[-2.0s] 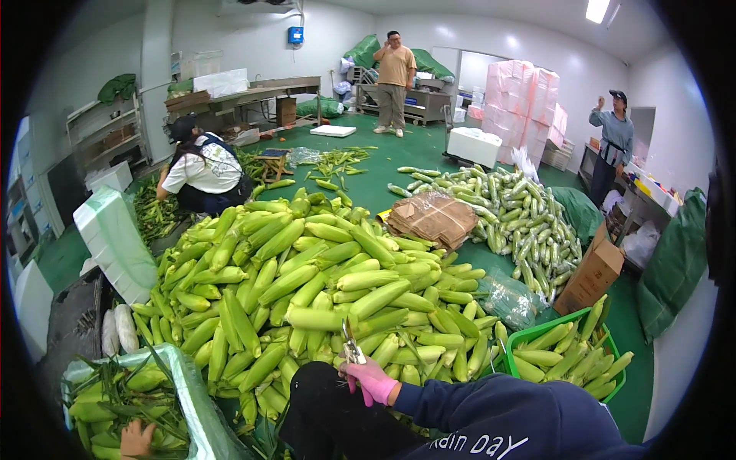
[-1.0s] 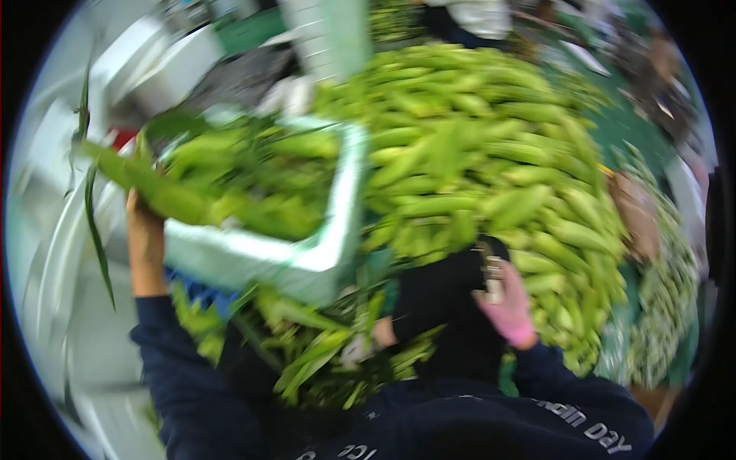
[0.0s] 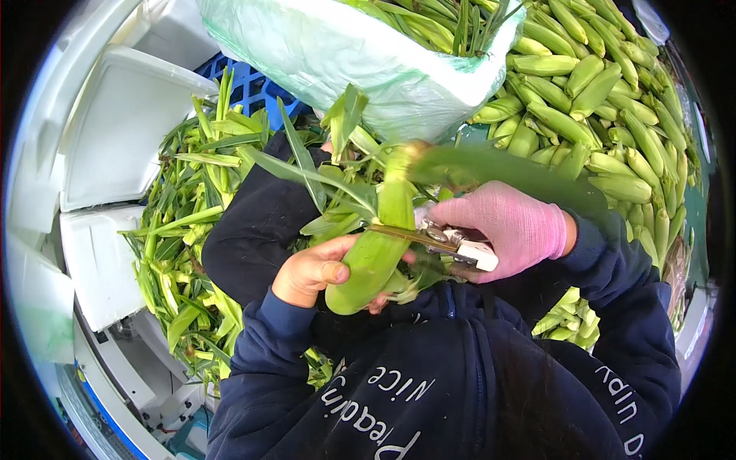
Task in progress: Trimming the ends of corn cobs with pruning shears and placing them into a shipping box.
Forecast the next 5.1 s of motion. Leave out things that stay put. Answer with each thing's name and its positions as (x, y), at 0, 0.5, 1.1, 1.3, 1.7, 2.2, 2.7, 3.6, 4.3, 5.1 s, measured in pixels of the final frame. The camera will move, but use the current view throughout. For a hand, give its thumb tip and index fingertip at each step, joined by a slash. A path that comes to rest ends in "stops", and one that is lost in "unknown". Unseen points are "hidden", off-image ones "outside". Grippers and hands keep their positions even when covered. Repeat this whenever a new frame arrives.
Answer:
pruning shears with pink handles: (449, 244) (510, 213) (421, 207) (417, 206) (450, 208) (506, 211) (510, 219) (516, 231) (466, 199) (582, 232)
corn cob in green husk: (374, 253) (315, 192) (349, 165) (382, 160) (419, 161) (467, 162) hidden hidden (359, 230) (496, 212)
left hand: (345, 274)/(406, 253) (259, 181)/(301, 148) (280, 177)/(295, 146) (282, 173)/(317, 139) (337, 143)/(373, 130) (377, 147)/(405, 146) (417, 175)/(435, 175) (378, 139)/(399, 129) (381, 243)/(355, 208) (477, 231)/(497, 189)
right hand: (458, 267)/(439, 234) (487, 271)/(466, 197) (399, 231)/(405, 192) (401, 238)/(402, 213) (400, 287)/(403, 249) (461, 260)/(463, 222) (418, 253)/(425, 234) (487, 255)/(478, 259) (437, 237)/(428, 227) (558, 245)/(543, 217)

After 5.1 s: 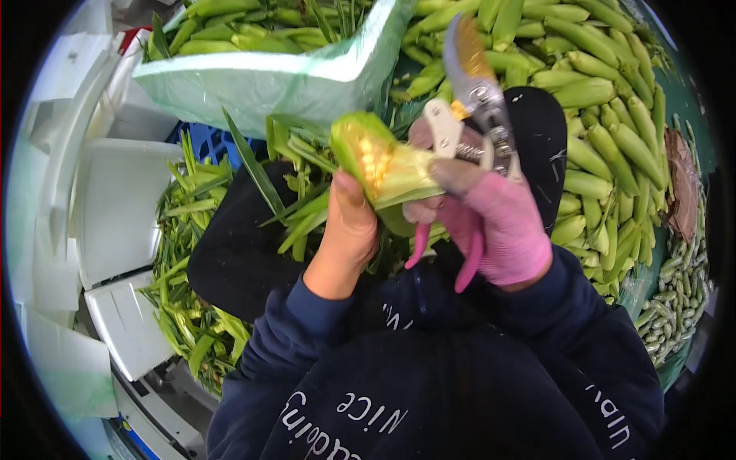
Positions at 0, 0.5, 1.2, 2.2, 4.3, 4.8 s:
pruning shears with pink handles: (474, 138) (652, 111) hidden hidden (476, 215) (422, 205)
corn cob in green husk: (370, 161) (586, 63) hidden hidden hidden hidden
corn cob in green husk: hidden hidden hidden hidden (304, 68) (201, 163)
left hand: (338, 181)/(397, 145) (417, 146)/(418, 131) (344, 244)/(331, 232) (290, 124)/(290, 110) (286, 82)/(301, 48) (175, 169)/(223, 129)
right hand: (443, 162)/(423, 145) (664, 99)/(645, 84) (461, 184)/(457, 168) (395, 197)/(389, 199) (470, 242)/(456, 227) (424, 239)/(400, 216)

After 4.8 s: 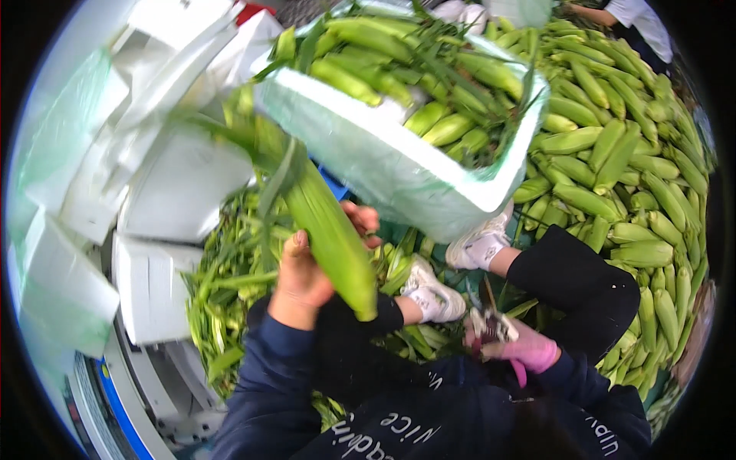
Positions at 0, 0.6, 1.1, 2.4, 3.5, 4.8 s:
pruning shears with pink handles: (495, 328) (451, 306) (457, 295) (432, 388) (411, 339) (491, 301)
corn cob in green husk: (322, 224) (380, 288) (398, 312) (350, 324) (369, 334) (412, 320)
left hand: (297, 225)/(350, 191) (391, 282)/(378, 266) (408, 327)/(398, 292) (316, 283)/(368, 275) (378, 355)/(378, 320) (386, 358)/(418, 291)
right hand: (487, 357)/(472, 327) (454, 338)/(448, 281) (460, 317)/(448, 292) (445, 410)/(422, 392) (419, 370)/(401, 327) (465, 324)/(453, 298)

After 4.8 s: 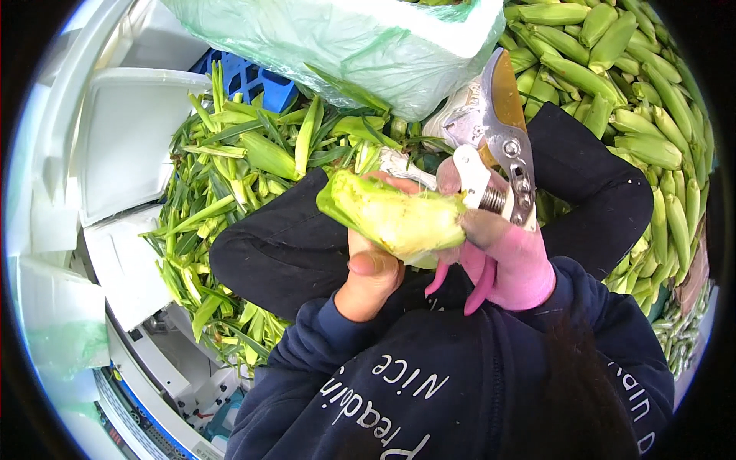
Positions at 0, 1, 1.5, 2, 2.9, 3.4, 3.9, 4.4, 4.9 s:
pruning shears with pink handles: (497, 178) (625, 203) (552, 206) (526, 210) (427, 220) (388, 196) (435, 179) (402, 186) (414, 199)
corn cob in green husk: hidden hidden hidden (335, 215) (360, 280) (350, 228) (333, 217) (326, 167) (343, 168)
left hand: (355, 280)/(392, 178) outside outside (289, 143)/(353, 138) (328, 244)/(396, 272) (356, 200)/(334, 175) (260, 177)/(309, 161) (265, 198)/(284, 166) (275, 189)/(298, 161)
right hand: (463, 215)/(439, 179) (610, 205)/(609, 188) (540, 220)/(530, 198) (511, 233)/(500, 202) (434, 246)/(416, 226) (395, 221)/(384, 171) (421, 206)/(414, 162) (395, 207)/(402, 148) (414, 220)/(414, 189)

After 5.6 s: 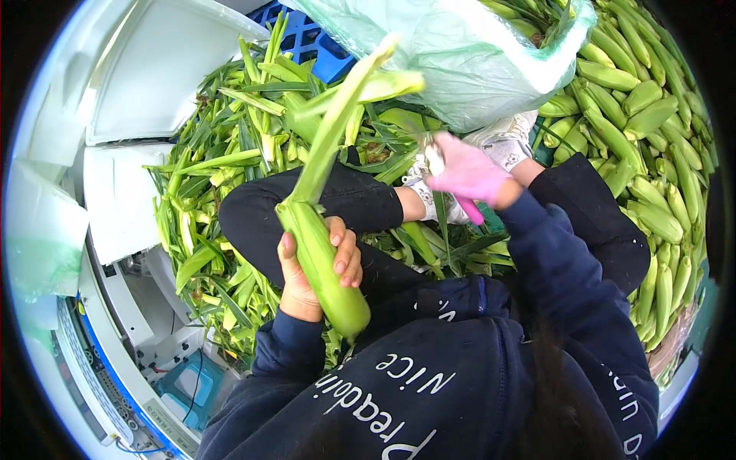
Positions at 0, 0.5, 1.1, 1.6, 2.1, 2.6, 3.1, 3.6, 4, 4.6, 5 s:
pruning shears with pink handles: (435, 161) (541, 208) (530, 203) (560, 217) (582, 206) (701, 286) (556, 255) (534, 251) (569, 215) (505, 181) (467, 171)
corn cob in green husk: (325, 270) (450, 227) (481, 228) (507, 213) (527, 203) (696, 232) hidden hidden hidden hidden hidden
corn cob in green husk: hidden hidden hidden hidden hidden hidden hidden outside (446, 125) (451, 153) (366, 186)
left hand: (270, 233)/(332, 241) (463, 251)/(464, 196) (472, 270)/(478, 207) (506, 244)/(473, 167) (519, 171)/(501, 117) (481, 59)/(499, 51) outside unknown
right hand: (429, 178)/(437, 149) (520, 242)/(505, 228) (518, 242)/(504, 216) (535, 236)/(521, 203) (577, 217)/(560, 191) (701, 297)/(703, 281) (544, 262)/(536, 248) (527, 262)/(508, 254) (548, 247)/(555, 192) (505, 215)/(501, 165) (452, 217)/(429, 194)

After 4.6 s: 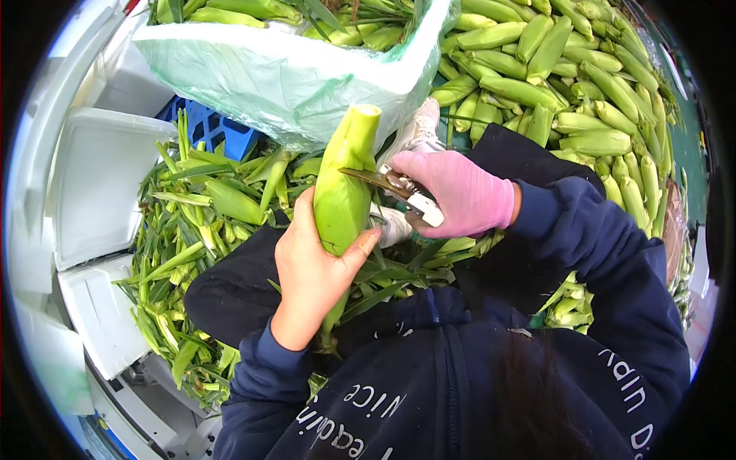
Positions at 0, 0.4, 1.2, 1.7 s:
pruning shears with pink handles: (405, 192) (342, 207) (305, 235) (370, 208)
corn cob in green husk: (343, 190) (270, 254) (235, 255) (311, 194)
left hand: (369, 232)/(314, 188) (213, 291)/(290, 209) (197, 275)/(228, 227) (331, 240)/(294, 192)
right hand: (418, 223)/(395, 179) (342, 255)/(323, 240) (301, 264)/(302, 212) (375, 249)/(372, 217)

